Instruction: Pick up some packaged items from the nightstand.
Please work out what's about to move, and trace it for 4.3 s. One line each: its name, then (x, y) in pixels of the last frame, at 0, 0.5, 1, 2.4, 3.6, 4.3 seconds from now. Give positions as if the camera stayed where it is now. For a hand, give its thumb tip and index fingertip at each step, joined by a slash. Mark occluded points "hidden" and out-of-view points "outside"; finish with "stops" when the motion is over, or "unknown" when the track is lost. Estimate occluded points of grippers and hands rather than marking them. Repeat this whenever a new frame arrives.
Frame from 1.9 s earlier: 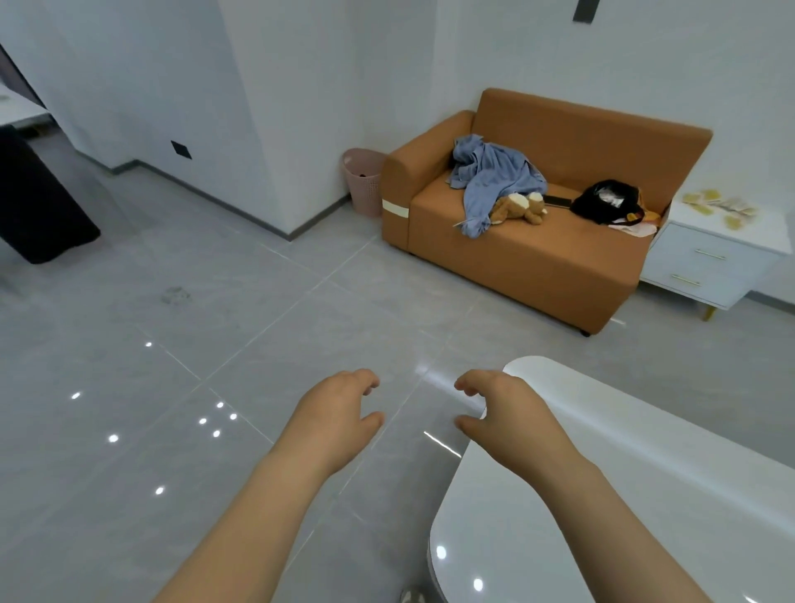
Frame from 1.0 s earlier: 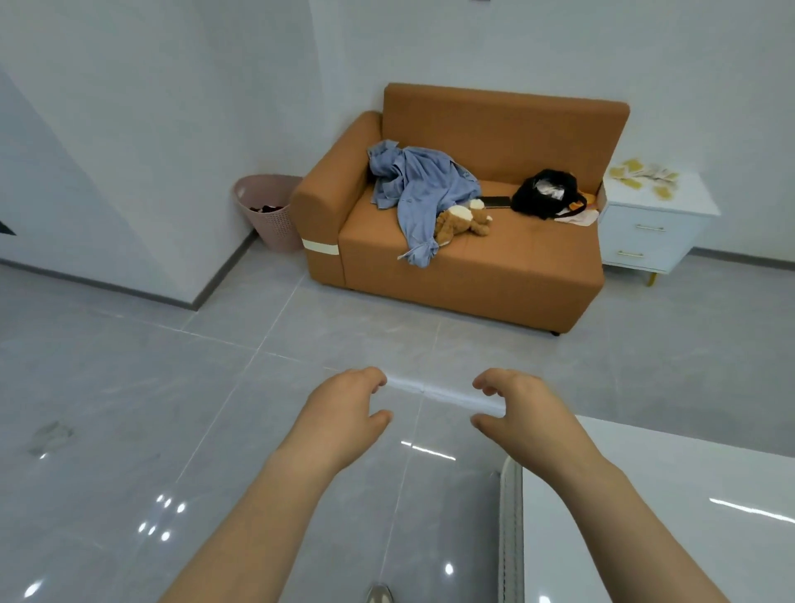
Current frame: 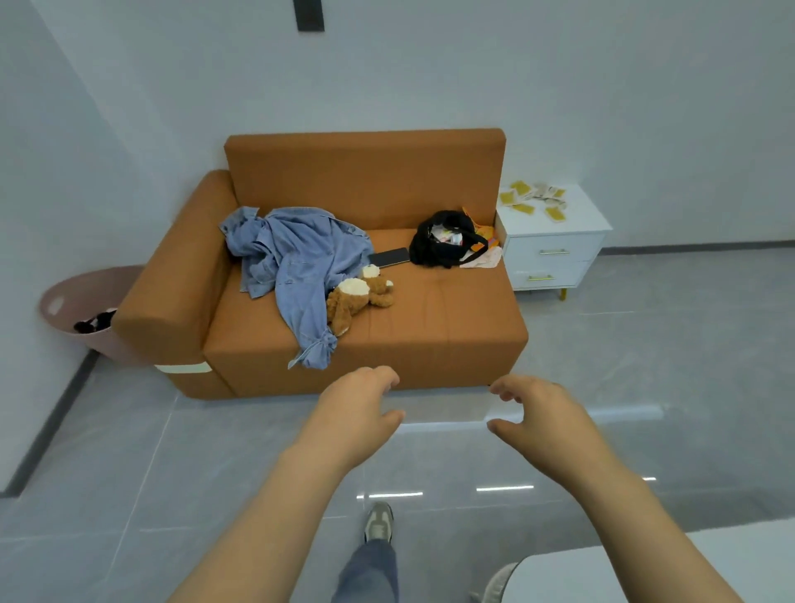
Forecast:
left hand: (404, 403)/(400, 372) (431, 279)/(432, 263) (482, 239)/(481, 228) (588, 152)/(582, 147) (562, 139)/(552, 140) (539, 175)/(522, 173)
right hand: (489, 417)/(488, 380) (498, 300)/(503, 282) (539, 257)/(544, 243) (631, 158)/(629, 153) (606, 137)/(602, 137) (568, 173)/(571, 172)

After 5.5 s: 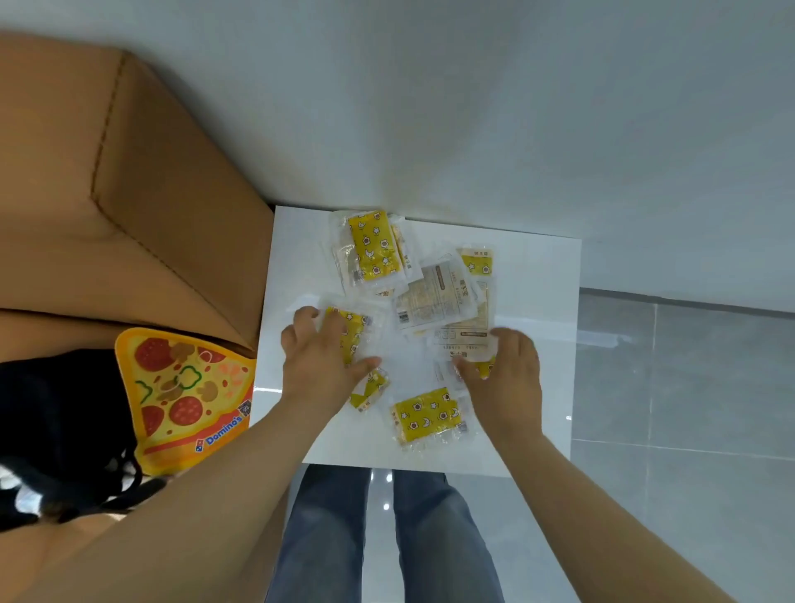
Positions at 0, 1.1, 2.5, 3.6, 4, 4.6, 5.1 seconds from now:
bunch of yellow patterned packets: (354, 352) (378, 372) (407, 413) hidden hidden hidden hidden
bunch of beige and yellow packets: (471, 333) (505, 328) (554, 328) hidden hidden hidden hidden
left hand: (381, 361)/(344, 324) (393, 407)/(358, 364) (421, 454)/(381, 420) unknown
right hand: (457, 355)/(492, 329) (496, 363)/(511, 349) (584, 383)/(602, 371) unknown

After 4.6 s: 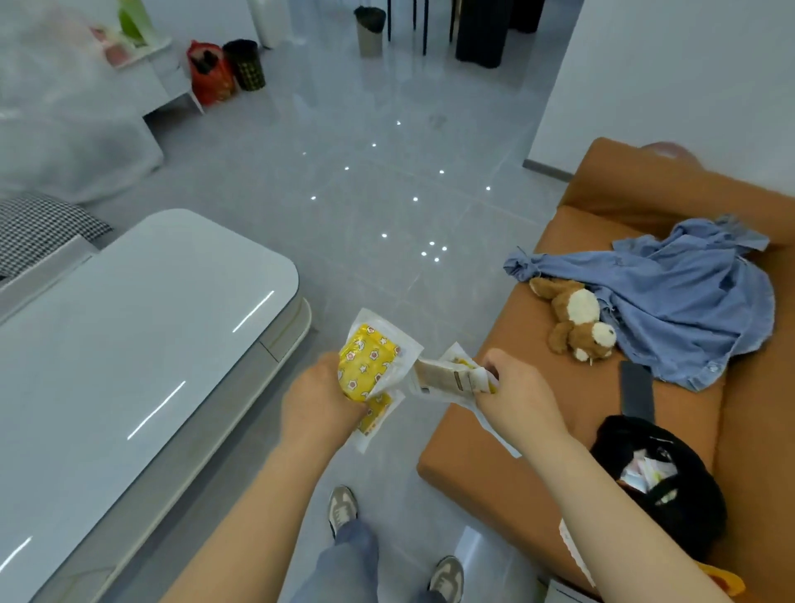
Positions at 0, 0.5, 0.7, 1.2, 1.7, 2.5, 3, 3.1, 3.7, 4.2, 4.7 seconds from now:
bunch of yellow patterned packets: (374, 370) (224, 307) (219, 282) (257, 195) (270, 150) (231, 95) (201, 75) (190, 76) (105, 72) (53, 75) (13, 102)
bunch of beige and yellow packets: (453, 380) (303, 308) (291, 284) (317, 193) (316, 135) (266, 76) (228, 50) (215, 51) (125, 53) (57, 50) (3, 81)
left hand: (365, 396)/(350, 378) (222, 319)/(199, 310) (216, 294)/(194, 285) (256, 207)/(236, 195) (273, 160)/(255, 150) (237, 102)/(222, 100) (210, 81)/(193, 78) (199, 81)/(183, 80) (114, 75)/(99, 76) (62, 72)/(48, 81) (24, 101)/(12, 104)
right hand: (488, 385)/(492, 386) (335, 308)/(330, 306) (323, 286)/(314, 280) (341, 194)/(335, 190) (336, 135)/(331, 127) (282, 69)/(277, 69) (242, 45)/(236, 41) (228, 45)/(223, 43) (138, 43)/(132, 46) (64, 39)/(59, 44) (3, 71)/outside

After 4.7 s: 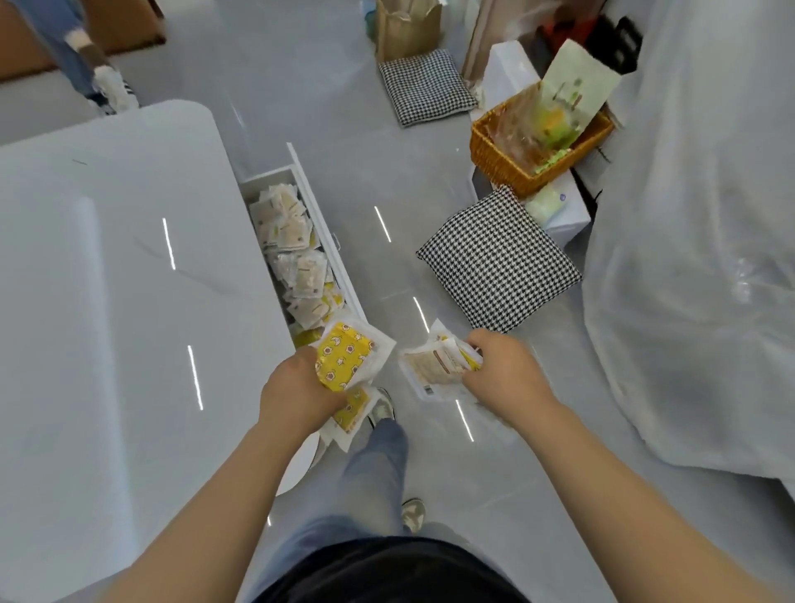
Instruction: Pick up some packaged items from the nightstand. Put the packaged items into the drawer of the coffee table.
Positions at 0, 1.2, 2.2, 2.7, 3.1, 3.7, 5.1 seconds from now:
bunch of yellow patterned packets: (349, 368) (296, 238) (283, 284) (307, 288) (309, 295) (289, 266) (372, 300)
bunch of beige and yellow packets: (440, 363) (334, 194) (276, 243) (295, 263) (307, 271) (289, 242) hidden
left hand: (349, 387)/(326, 368) (320, 271)/(293, 280) (308, 290)/(292, 310) (326, 288)/(317, 308) (326, 293)/(317, 317) (316, 273)/(303, 289) (412, 579)/outside
right hand: (474, 372)/(465, 360) (346, 179)/(341, 176) (274, 220)/(272, 229) (289, 250)/(288, 256) (299, 256)/(294, 270) (286, 226)/(276, 240) (315, 517)/(270, 590)

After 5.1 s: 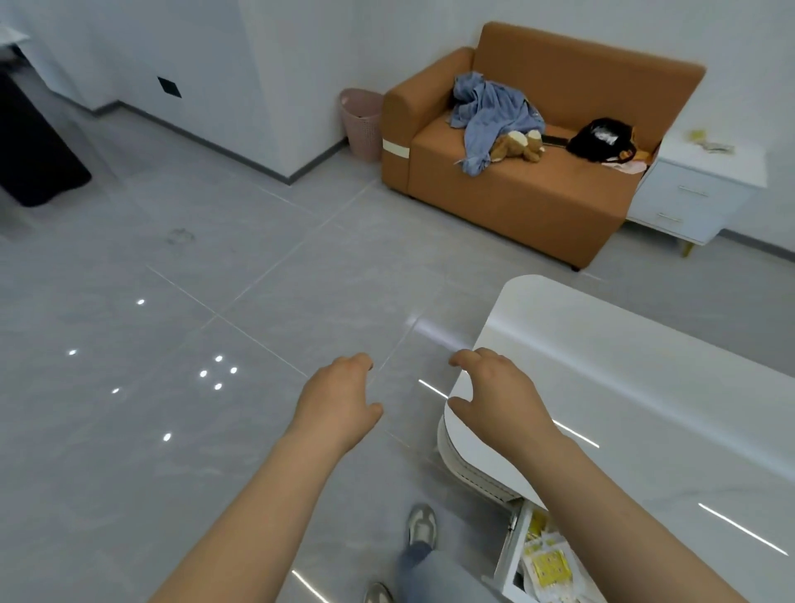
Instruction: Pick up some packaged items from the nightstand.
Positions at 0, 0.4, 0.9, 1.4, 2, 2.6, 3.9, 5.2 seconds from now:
left hand: (381, 398)/(370, 359) (378, 275)/(370, 248) (376, 185)/(375, 167) (412, 128)/(414, 118) (494, 97)/(496, 91) (549, 74)/(551, 73) (701, 85)/(699, 84) (768, 74)/(760, 73)
right hand: (454, 389)/(448, 349) (435, 268)/(431, 240) (424, 183)/(429, 166) (452, 134)/(462, 123) (530, 106)/(541, 98) (582, 84)/(593, 81) (737, 89)/(746, 88) outside

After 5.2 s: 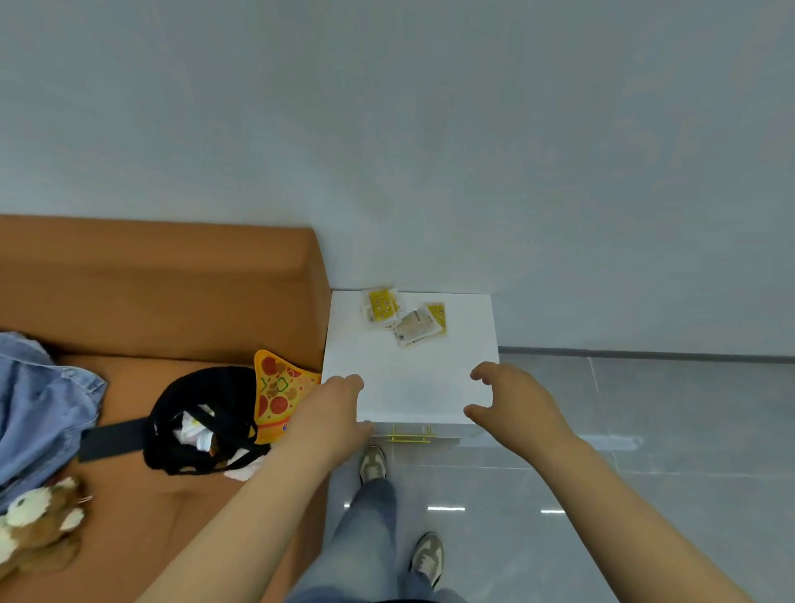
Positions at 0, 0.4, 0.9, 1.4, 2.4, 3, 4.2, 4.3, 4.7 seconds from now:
small stack of yellow and white packets: (381, 305) (381, 305) (381, 305) (387, 305) (385, 313) (389, 321) (341, 344) (331, 355) (253, 474)
small stack of clear beige packets: (419, 324) (419, 324) (419, 324) (415, 322) (416, 333) (435, 334) (417, 305) (406, 304) (312, 380)
left hand: (367, 412)/(361, 378) (363, 320)/(355, 304) (386, 313)/(373, 290) (397, 319)/(383, 284) (391, 311)/(384, 301) (393, 331)/(387, 305) (352, 354)/(348, 339) (346, 365)/(340, 347) (280, 482)/(265, 475)
right hand: (468, 399)/(470, 365) (441, 324)/(451, 303) (431, 313)/(442, 298) (417, 320)/(430, 291) (420, 335)/(432, 327) (437, 336)/(452, 332) (427, 308)/(431, 294) (417, 308)/(420, 294) (329, 379)/(312, 358)

